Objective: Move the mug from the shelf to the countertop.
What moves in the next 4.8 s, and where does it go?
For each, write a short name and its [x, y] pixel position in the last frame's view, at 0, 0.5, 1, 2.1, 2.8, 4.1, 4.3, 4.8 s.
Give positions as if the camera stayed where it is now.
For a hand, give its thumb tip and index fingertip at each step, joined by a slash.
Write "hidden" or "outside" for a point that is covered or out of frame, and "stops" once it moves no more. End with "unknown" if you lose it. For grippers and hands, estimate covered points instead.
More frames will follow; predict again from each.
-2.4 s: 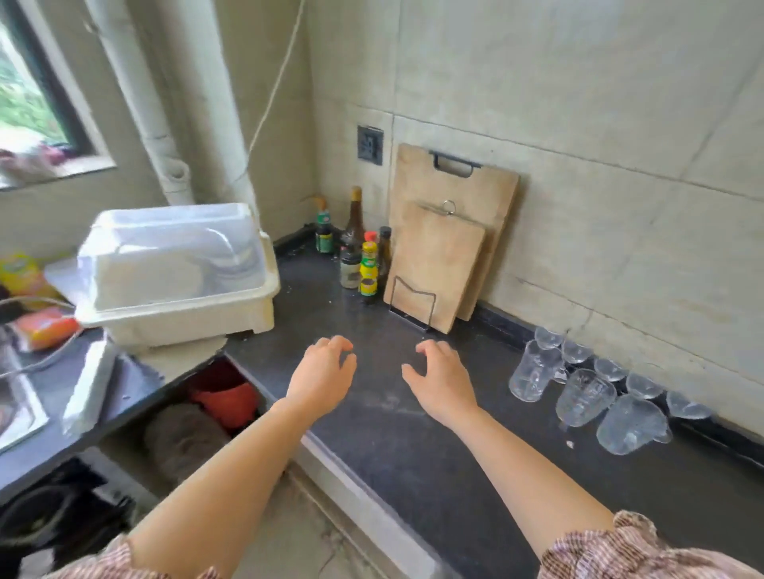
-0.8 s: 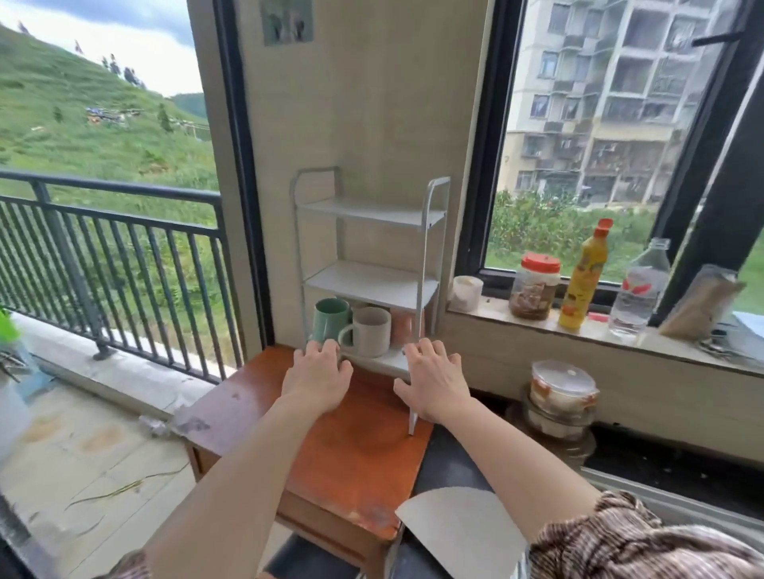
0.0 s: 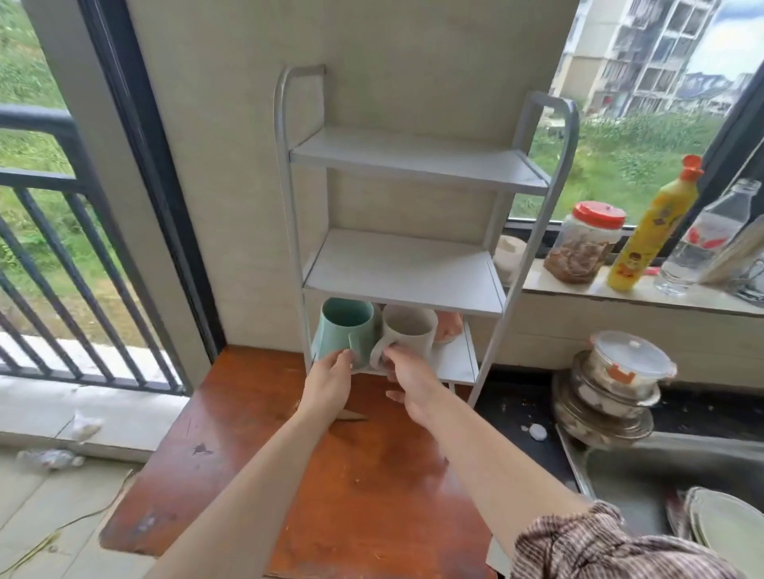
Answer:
mint green mug: [345, 330] [343, 329] [374, 370] outside hidden hidden hidden hidden
white mug: [407, 333] [406, 337] [452, 382] hidden hidden hidden hidden hidden
left hand: [345, 350]/[358, 355] [352, 337]/[366, 355] [373, 382]/[389, 408] outside unknown
right hand: [384, 347]/[373, 350] [397, 346]/[386, 364] [470, 398]/[465, 425] unknown

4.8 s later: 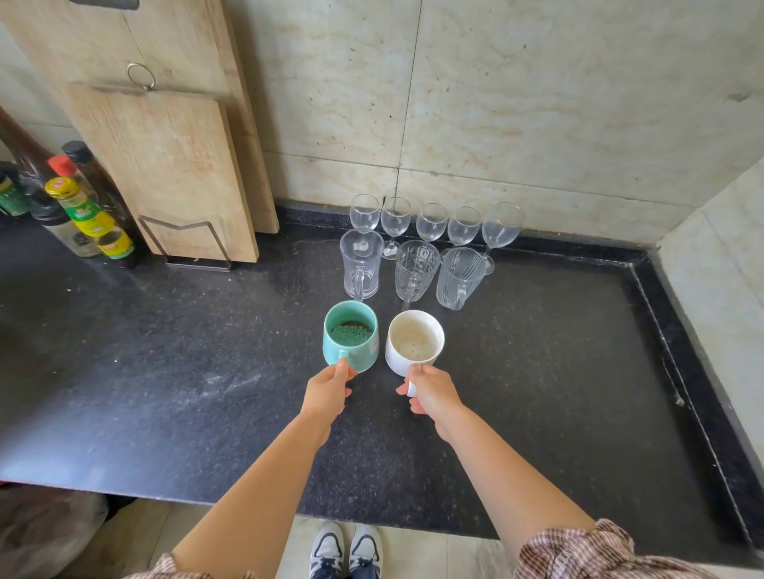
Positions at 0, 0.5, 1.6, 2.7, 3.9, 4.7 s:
left hand: [340, 359]/[353, 368] [339, 361]/[327, 368] unknown
right hand: [414, 365]/[404, 373] [417, 368]/[427, 375] outside unknown

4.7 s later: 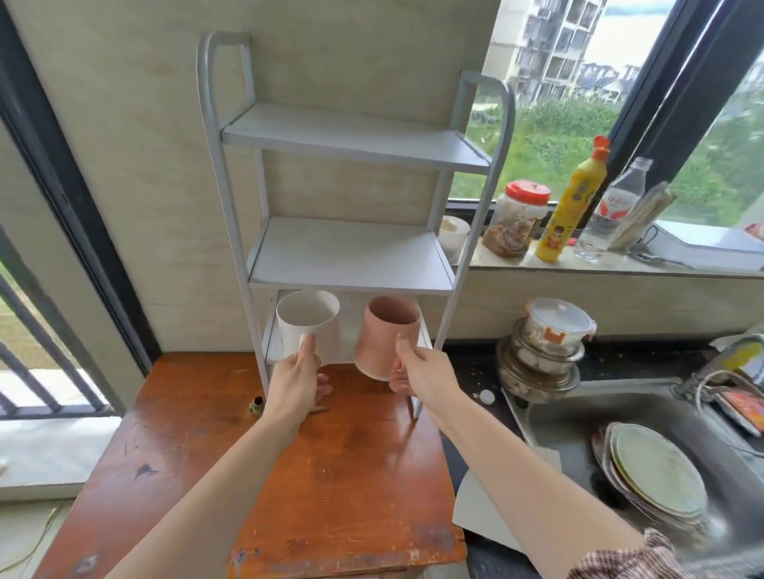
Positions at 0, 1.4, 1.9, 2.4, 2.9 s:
white mug: [308, 324] outside hidden hidden hidden
left hand: [305, 330]/[322, 361] outside unknown

